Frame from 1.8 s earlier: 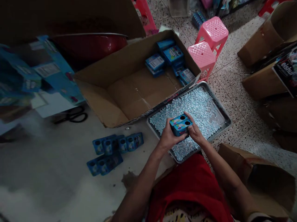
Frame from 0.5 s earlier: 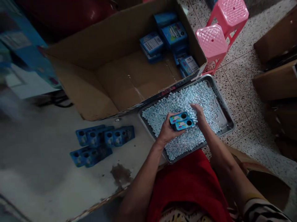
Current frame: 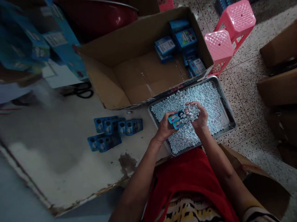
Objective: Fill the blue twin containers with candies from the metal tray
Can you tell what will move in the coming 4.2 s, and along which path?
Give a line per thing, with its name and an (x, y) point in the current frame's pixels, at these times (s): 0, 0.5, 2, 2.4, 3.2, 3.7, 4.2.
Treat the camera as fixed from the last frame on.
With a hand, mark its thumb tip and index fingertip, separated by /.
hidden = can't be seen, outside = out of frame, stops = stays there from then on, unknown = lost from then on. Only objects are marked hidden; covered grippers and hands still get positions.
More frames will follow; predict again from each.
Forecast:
blue twin candy containers: (178, 119) (175, 121) (183, 122) (185, 119) (182, 118) (169, 127) (170, 124)
left hand: (180, 127)/(175, 113) (178, 127)/(173, 115) (181, 128)/(183, 115) (186, 125)/(181, 111) (186, 127)/(179, 114) (173, 133)/(167, 120) (170, 130)/(167, 119)
right hand: (196, 103)/(190, 107) (185, 112)/(179, 119) (205, 110)/(195, 113) (214, 104)/(210, 105) (194, 111)/(184, 115) (193, 104)/(197, 100) (192, 109)/(185, 115)

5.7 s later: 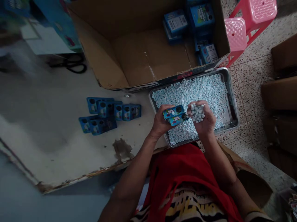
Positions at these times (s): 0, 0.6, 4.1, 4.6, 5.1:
blue twin candy containers: (175, 115) (185, 115) (113, 129) stops
blue twin candy containers: (175, 25) (175, 25) (169, 35) (189, 85) (186, 90)
left hand: (180, 122)/(173, 108) (186, 125)/(182, 110) (183, 74)/(179, 24) (188, 86)/(187, 80) (198, 103)/(181, 86)
right hand: (203, 104)/(196, 107) (219, 98)/(210, 103) (196, 61)/(210, 29) (201, 89)/(211, 84) (192, 112)/(197, 97)

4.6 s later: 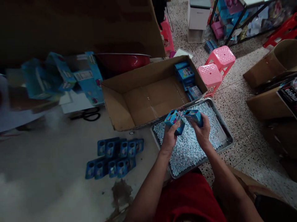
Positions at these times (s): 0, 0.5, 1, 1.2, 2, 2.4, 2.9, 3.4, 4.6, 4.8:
blue twin candy containers: (181, 120) (179, 124) (176, 137) (175, 140) (173, 144) (151, 137) (166, 129) (183, 132) (185, 139) (182, 140)
left hand: (181, 121)/(180, 116) (190, 130)/(176, 119) (177, 140)/(172, 133) (178, 142)/(172, 136) (178, 151)/(170, 140) (157, 141)/(151, 133) (168, 135)/(166, 122) (185, 138)/(185, 123) (188, 147)/(180, 133) (183, 147)/(179, 134)
right hand: (190, 120)/(196, 114) (187, 138)/(188, 126) (178, 149)/(178, 128) (177, 147)/(175, 133) (174, 150)/(175, 134) (168, 124)/(168, 125) (173, 127)/(171, 120) (187, 130)/(186, 127) (199, 122)/(196, 127) (200, 124)/(195, 126)

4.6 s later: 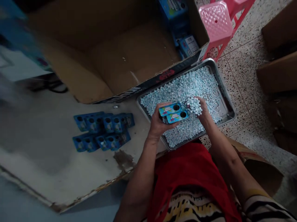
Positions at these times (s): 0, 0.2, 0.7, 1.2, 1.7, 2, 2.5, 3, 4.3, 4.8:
blue twin candy containers: (174, 113) (171, 115) (168, 115) (170, 115) (167, 115) (158, 114) (159, 115) (158, 117) (165, 120) (162, 112)
left hand: (180, 123)/(170, 106) (175, 122)/(169, 108) (173, 124)/(164, 110) (175, 122)/(165, 108) (167, 123)/(160, 106) (164, 123)/(153, 108) (165, 123)/(155, 109) (164, 124)/(155, 109) (167, 129)/(161, 112) (171, 119)/(156, 107)
right hand: (195, 93)/(192, 99) (195, 95)/(189, 98) (189, 96)/(180, 102) (178, 97)/(170, 110) (198, 92)/(196, 88) (177, 90)/(185, 85) (178, 96)/(169, 107) (167, 108)/(154, 111) (167, 99)/(160, 108) (180, 109)/(174, 105)

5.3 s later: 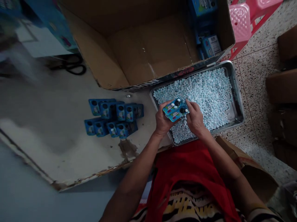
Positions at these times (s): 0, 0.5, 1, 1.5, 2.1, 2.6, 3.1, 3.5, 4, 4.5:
blue twin candy containers: (176, 110) (165, 114) (179, 112) (185, 112) (190, 112) (181, 112) (180, 117) (176, 114) (159, 123) (139, 134)
left hand: (183, 117)/(171, 102) (174, 120)/(163, 105) (185, 120)/(177, 105) (185, 121)/(183, 106) (190, 124)/(188, 102) (183, 126)/(179, 103) (184, 127)/(179, 109) (181, 123)/(173, 108) (168, 133)/(152, 118) (151, 140)/(133, 127)
right hand: (190, 114)/(186, 100) (185, 97)/(189, 94) (213, 99)/(204, 106) (220, 86)/(206, 103) (219, 101)/(219, 103) (210, 106)/(210, 107) (204, 98)/(202, 102) (178, 111)/(174, 112) (201, 99)/(200, 98) (183, 110)/(188, 103)

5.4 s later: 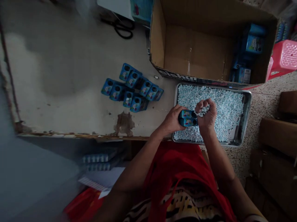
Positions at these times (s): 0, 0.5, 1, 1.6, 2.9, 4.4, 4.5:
blue twin candy containers: (188, 118) (151, 112) (151, 104) stops
blue twin candy containers: (254, 43) (254, 43) (254, 43) (251, 43) (230, 99) (196, 112) (197, 111)
left hand: (185, 125)/(187, 112) (158, 116)/(146, 106) (153, 98)/(144, 91) (251, 38)/(252, 31) (233, 114)/(228, 88) (195, 118)/(196, 105) (195, 118)/(198, 105)
right hand: (209, 96)/(208, 107) (226, 111)/(226, 115) (257, 91)/(251, 92) (243, 62)/(252, 51) (230, 94)/(231, 99) (225, 112)/(218, 114) (229, 115)/(222, 116)

